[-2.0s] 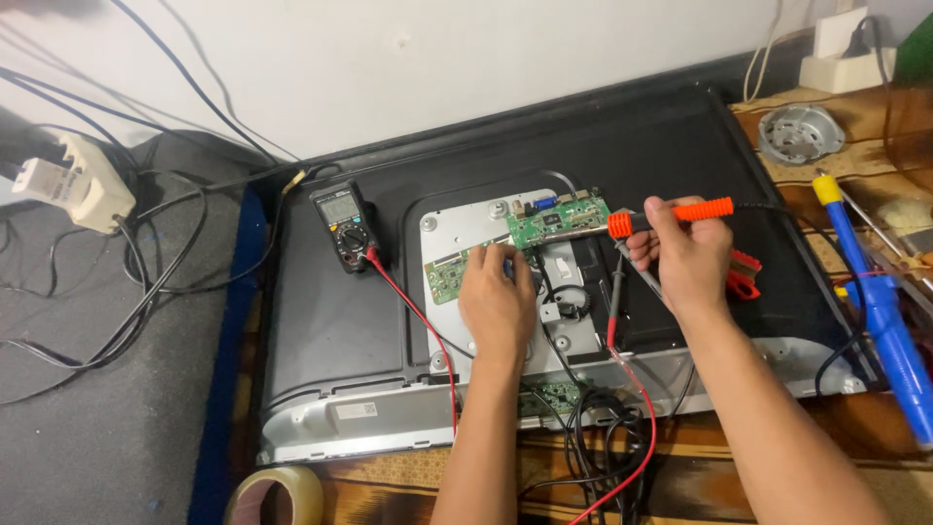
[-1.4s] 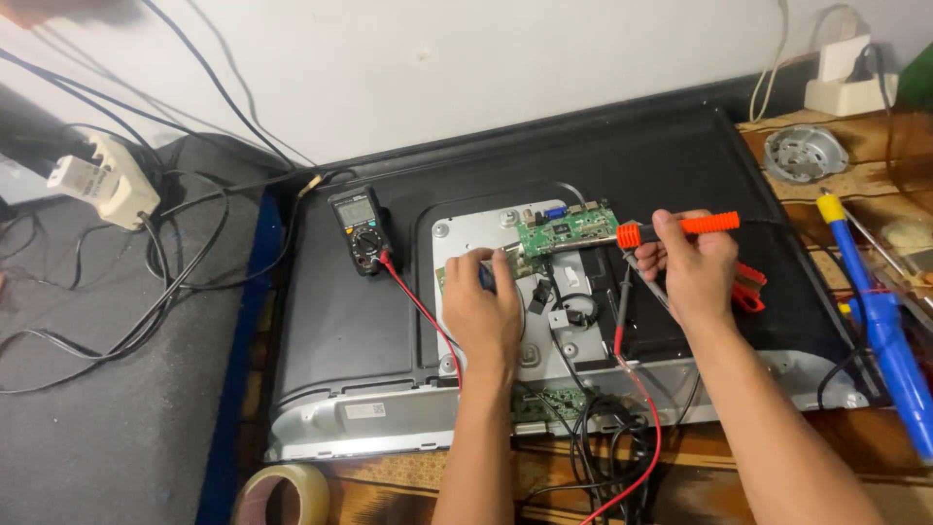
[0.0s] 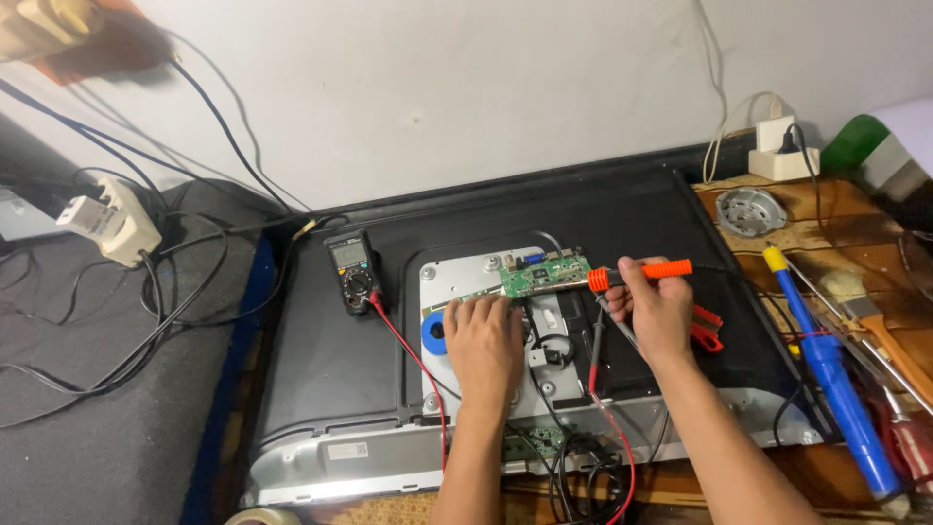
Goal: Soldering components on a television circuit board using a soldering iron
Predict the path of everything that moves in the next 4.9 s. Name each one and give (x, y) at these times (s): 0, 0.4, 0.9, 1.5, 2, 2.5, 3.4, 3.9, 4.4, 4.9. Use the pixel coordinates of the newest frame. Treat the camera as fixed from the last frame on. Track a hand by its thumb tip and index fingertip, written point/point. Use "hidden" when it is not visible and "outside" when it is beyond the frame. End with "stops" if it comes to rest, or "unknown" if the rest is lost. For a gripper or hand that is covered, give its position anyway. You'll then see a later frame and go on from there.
left hand: (520, 313)/(510, 303) (510, 306)/(501, 298) (511, 303)/(499, 300) (511, 298)/(498, 299) stops

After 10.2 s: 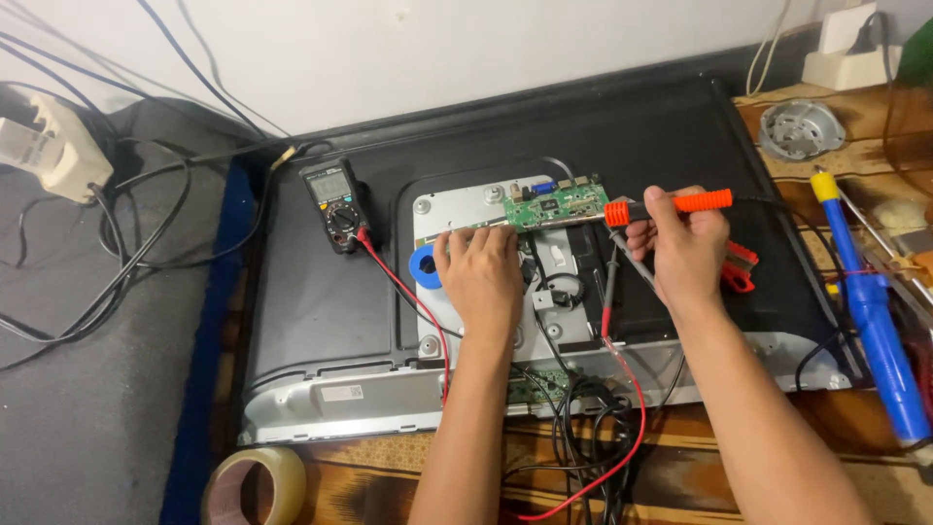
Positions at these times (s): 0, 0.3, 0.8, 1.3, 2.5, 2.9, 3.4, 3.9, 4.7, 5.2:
orange-handled soldering iron: (621, 213) (619, 213) (621, 212) (623, 212) (630, 210) (619, 209) (616, 211) (620, 212) (670, 202) (644, 191)
green circuit board with blue VGA port: (555, 204) (555, 204) (555, 204) (555, 204) (555, 204) (555, 204) (555, 204) (553, 203) (515, 192) (483, 195)
left hand: (512, 235)/(510, 236) (512, 235)/(509, 237) (511, 235)/(510, 235) (511, 236)/(508, 236) (510, 237)/(508, 236) (508, 236)/(505, 235) (508, 238)/(505, 236) (505, 210)/(517, 175) (498, 198)/(486, 197) (469, 202)/(450, 213)
right hand: (650, 191)/(649, 211) (649, 192)/(648, 210) (651, 190)/(649, 211) (652, 190)/(650, 211) (670, 181)/(654, 203) (661, 183)/(642, 203) (653, 185)/(638, 205) (657, 189)/(643, 206) (734, 190)/(714, 199) (685, 193)/(677, 192)

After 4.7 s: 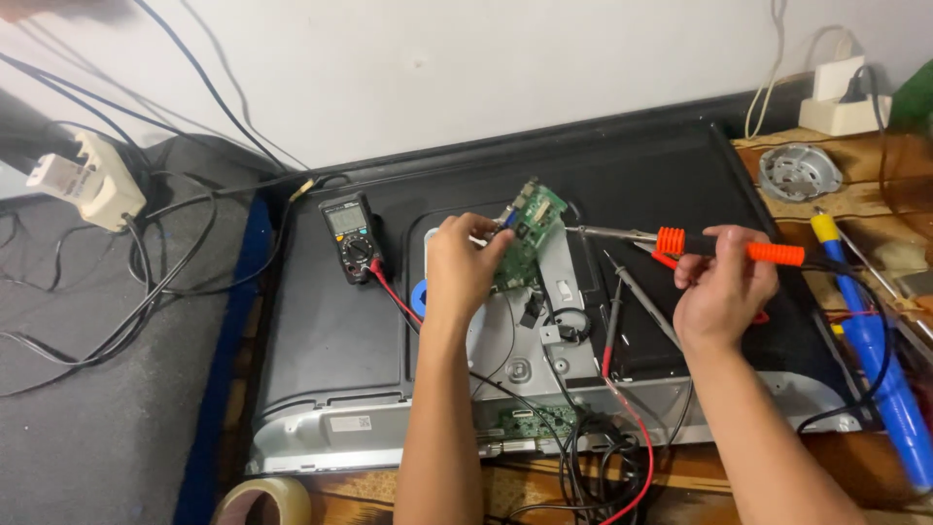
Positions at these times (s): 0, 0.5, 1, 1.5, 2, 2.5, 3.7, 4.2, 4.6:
orange-handled soldering iron: (675, 241) (649, 230) (647, 221) (646, 219) (642, 240) (697, 305) (668, 316) (661, 316) (660, 314)
green circuit board with blue VGA port: (525, 229) (494, 231) (498, 234) (512, 208) (534, 322) (532, 320) (509, 332) stops
left hand: (508, 234)/(497, 233) (480, 237)/(463, 247) (496, 285)/(491, 243) (539, 273)/(513, 240) (561, 381)/(536, 355) (568, 363)/(537, 343) (567, 368)/(555, 341) stops
right hand: (736, 231)/(717, 239) (689, 232)/(681, 231) (686, 234)/(667, 217) (684, 233)/(666, 214) (671, 243)/(657, 232) (735, 306)/(711, 288) (710, 310)/(684, 297) (703, 307)/(674, 295) (700, 305)/(673, 292)

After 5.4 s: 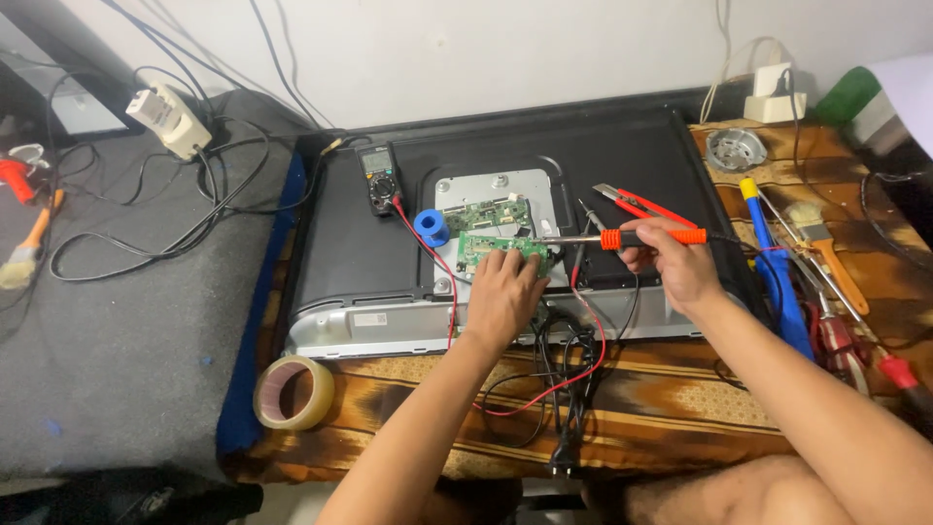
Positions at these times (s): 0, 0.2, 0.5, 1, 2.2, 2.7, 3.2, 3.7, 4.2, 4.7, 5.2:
orange-handled soldering iron: (614, 239) (615, 239) (614, 241) (616, 242) (615, 243) (620, 241) (618, 242) (617, 244) (615, 248) (626, 232) (606, 192)
right hand: (640, 230)/(625, 224) (641, 230)/(627, 225) (641, 232)/(625, 228) (642, 232)/(626, 227) (641, 235)/(627, 228) (649, 234)/(632, 226) (644, 235)/(628, 227) (641, 240)/(629, 232) (636, 247)/(628, 234) (651, 233)/(641, 221) (621, 198)/(618, 182)

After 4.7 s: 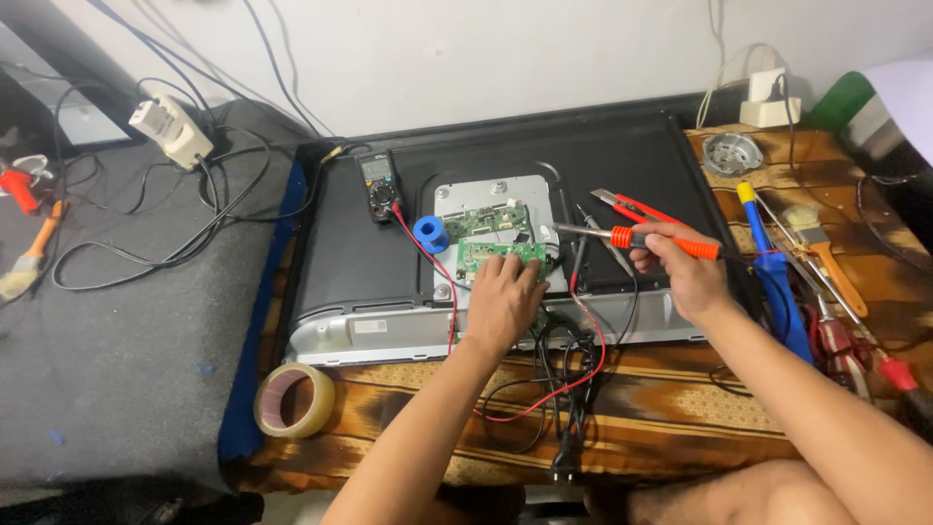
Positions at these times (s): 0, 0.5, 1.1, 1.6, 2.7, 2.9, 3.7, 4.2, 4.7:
orange-handled soldering iron: (624, 238) (603, 198) (618, 237) (616, 242) (615, 242) (616, 242) (621, 238) (617, 242) (612, 244)
right hand: (649, 238)/(639, 227) (618, 203)/(615, 188) (647, 222)/(632, 222) (641, 227)/(628, 228) (638, 227)/(627, 228) (640, 228)/(629, 229) (647, 224)/(634, 223) (641, 230)/(630, 227) (636, 233)/(624, 231)

